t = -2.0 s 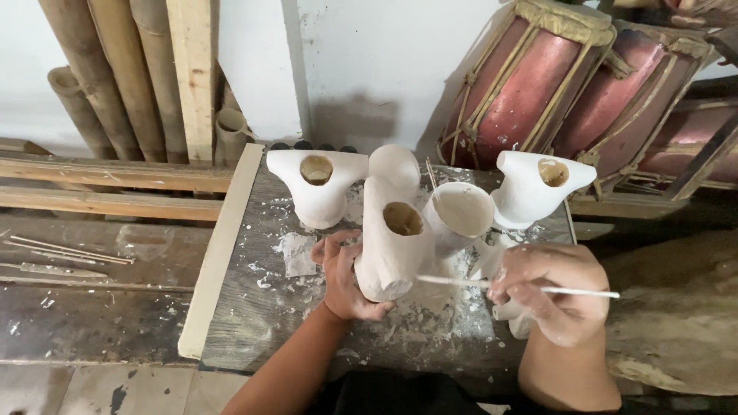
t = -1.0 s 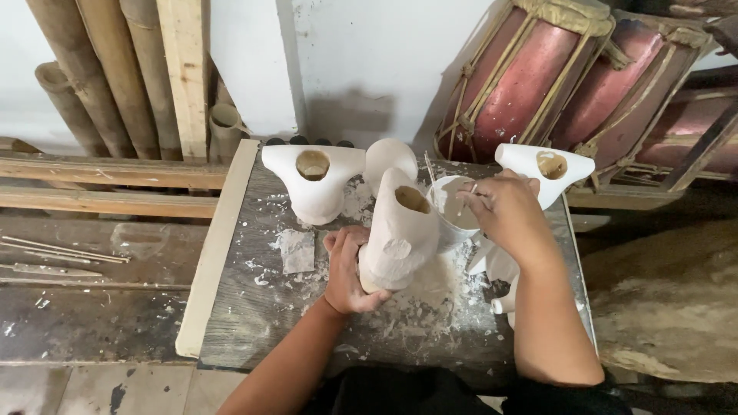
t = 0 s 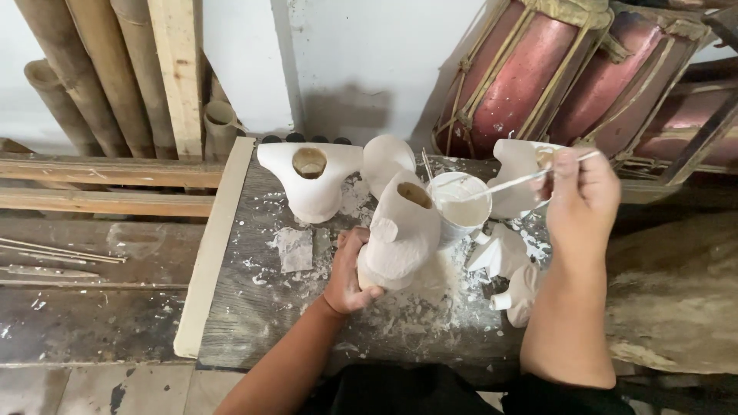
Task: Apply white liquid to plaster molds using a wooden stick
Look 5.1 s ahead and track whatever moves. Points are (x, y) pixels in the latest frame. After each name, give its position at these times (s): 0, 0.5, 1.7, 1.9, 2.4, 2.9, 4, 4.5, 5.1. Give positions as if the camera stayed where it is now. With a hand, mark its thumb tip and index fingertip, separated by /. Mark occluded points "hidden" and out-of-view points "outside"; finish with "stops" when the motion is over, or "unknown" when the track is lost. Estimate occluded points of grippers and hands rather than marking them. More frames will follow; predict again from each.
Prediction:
plaster-coated wooden stick: (528, 178) (504, 236) (477, 271) (468, 286) (466, 279) (447, 294) (466, 282) (442, 285) (444, 295)
right hand: (565, 148)/(552, 166) (554, 230)/(540, 235) (477, 273)/(467, 279) (466, 291)/(456, 291) (470, 282)/(458, 281) (449, 299)/(438, 299) (468, 281)/(459, 290) (444, 290)/(435, 293) (443, 297)/(436, 302)

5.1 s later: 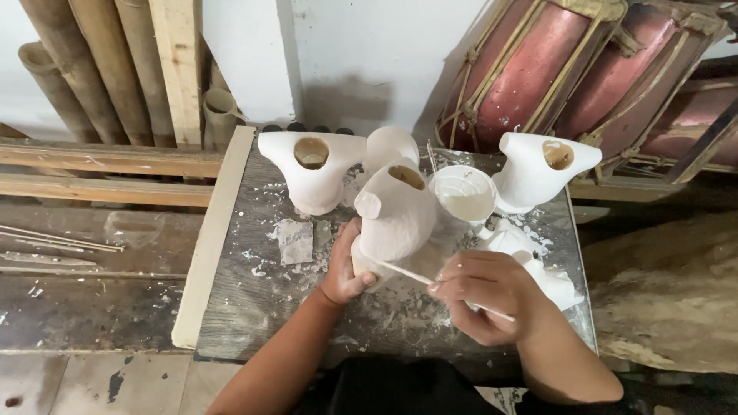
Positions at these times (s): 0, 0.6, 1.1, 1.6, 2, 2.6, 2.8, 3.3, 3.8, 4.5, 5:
plaster-coated wooden stick: (445, 290) (458, 296) (475, 274) (463, 287) (467, 288) (482, 279) (524, 245) (496, 196) (475, 192) (472, 197) (537, 180)
left hand: (373, 275)/(377, 232) (373, 277)/(374, 238) (368, 287)/(374, 231) (369, 283)/(372, 234) (368, 274)/(371, 222) (371, 277)/(376, 228) (375, 279)/(373, 238) (382, 284)/(373, 232) (391, 279)/(368, 222) (381, 287)/(379, 233) (372, 277)/(376, 217)
right hand: (444, 293)/(437, 297) (455, 295)/(446, 301) (480, 272)/(463, 281) (462, 292)/(453, 298) (464, 293)/(456, 289) (479, 281)/(468, 283) (528, 235)/(549, 234) (490, 189)/(497, 198) (472, 190)/(473, 191) (473, 190)/(469, 190) (597, 154)/(581, 165)

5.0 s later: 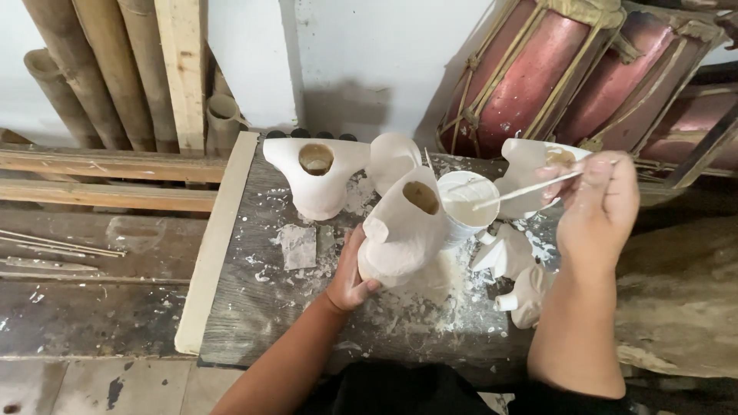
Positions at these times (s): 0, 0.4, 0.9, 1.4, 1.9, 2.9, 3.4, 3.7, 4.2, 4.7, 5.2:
white plaster torso mold: (405, 228) (399, 224) (400, 225) (410, 236) (403, 229) (396, 223) (389, 217) (391, 219) (395, 222) stops
plaster-coated wooden stick: (542, 184) (520, 221) (476, 217) (483, 223) (533, 218) (483, 262) (452, 275) (458, 273) (452, 271) (481, 247) (462, 267)
left hand: (378, 281)/(381, 222) (372, 276)/(375, 217) (375, 292)/(378, 218) (381, 298)/(389, 246) (374, 281)/(382, 222) (374, 287)/(374, 220) (370, 284)/(372, 216) (370, 274)/(369, 215) (371, 276)/(374, 215) stops
right hand: (602, 159)/(585, 170) (608, 204)/(585, 202) (508, 197)/(512, 201) (516, 189)/(521, 206) (597, 192)/(578, 195) (509, 268)/(507, 261) (473, 280)/(461, 278) (479, 279)/(473, 285) (476, 284)/(475, 289) (531, 278)/(538, 275) (509, 297)/(516, 294)

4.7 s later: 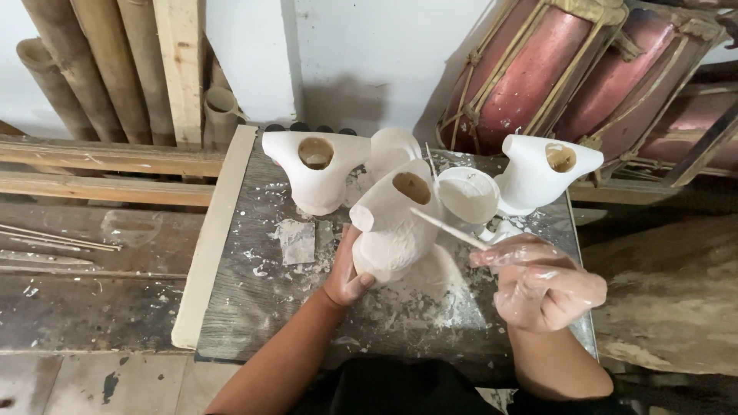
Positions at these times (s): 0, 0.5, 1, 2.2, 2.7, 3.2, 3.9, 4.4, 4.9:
white plaster torso mold: (397, 221) (397, 222) (391, 220) (411, 237) (409, 239) (405, 243) (398, 238) stops
plaster-coated wooden stick: (482, 246) (463, 266) (478, 255) (537, 227) (524, 223) (515, 241) (497, 266) (484, 273) (456, 304)
left hand: (369, 277)/(376, 210) (372, 276)/(378, 214) (397, 296)/(375, 210) (409, 294)/(386, 239) (412, 304)/(376, 241) (422, 299)/(377, 242) (413, 293)/(369, 238) (410, 298)/(368, 238) (406, 291)/(367, 235)
right hand: (533, 277)/(540, 274) (510, 296)/(517, 294) (525, 286)/(540, 283) (577, 248)/(563, 239) (560, 242)/(549, 231) (542, 253)/(539, 250) (500, 271)/(491, 268) (486, 285)/(475, 284) (452, 310)/(444, 315)

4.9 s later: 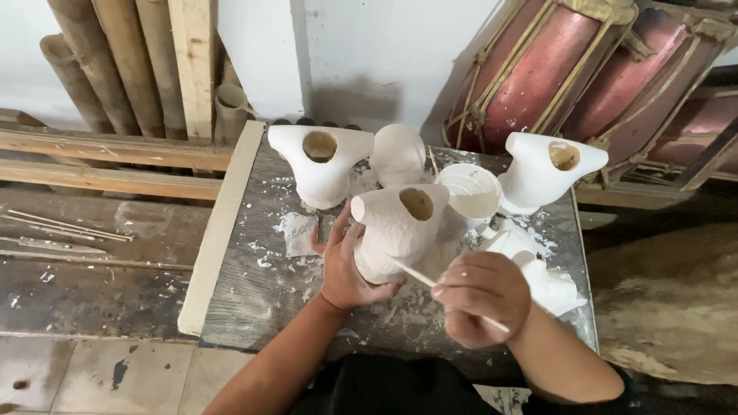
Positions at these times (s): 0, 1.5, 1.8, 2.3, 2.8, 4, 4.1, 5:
plaster-coated wooden stick: (450, 294) (447, 287) (440, 288) (465, 274) (466, 283) (476, 289) (487, 273) (452, 306)
right hand: (445, 300)/(438, 305) (443, 298)/(438, 294) (439, 301)/(433, 298) (465, 293)/(453, 281) (471, 298)/(458, 296) (475, 296)/(468, 299) (488, 282)/(479, 273) (455, 308)/(446, 318)

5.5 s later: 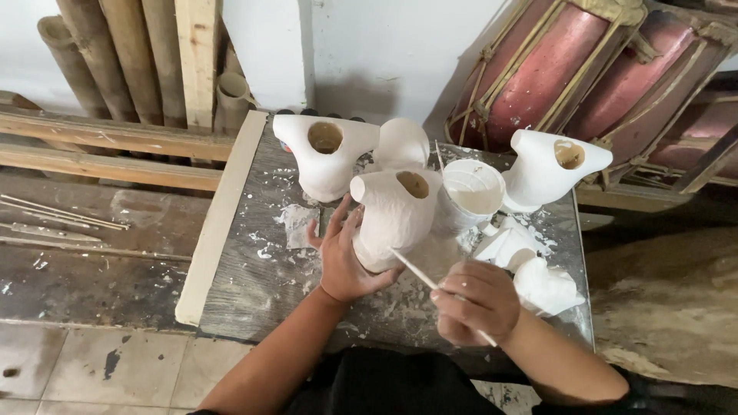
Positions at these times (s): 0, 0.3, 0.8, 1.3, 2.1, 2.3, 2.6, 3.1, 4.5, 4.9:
plaster-coated wooden stick: (444, 297) (426, 297) (437, 291) (425, 293) (412, 299) (430, 289) (426, 290) (401, 281) (493, 183) (488, 178)
left hand: (402, 269)/(363, 210) (401, 265)/(363, 207) (402, 263)/(364, 208) (403, 265)/(365, 208) (405, 260)/(365, 210) (404, 262)/(366, 210) (402, 263)/(365, 208) (408, 269)/(362, 205) (407, 289)/(369, 220) (397, 288)/(360, 225)
right hand: (445, 298)/(439, 308) (420, 324)/(420, 303) (433, 305)/(428, 293) (421, 304)/(419, 304) (411, 314)/(408, 307) (430, 296)/(421, 296) (422, 296)/(417, 292) (399, 285)/(392, 288) (490, 182)/(489, 186) (492, 176)/(486, 174)

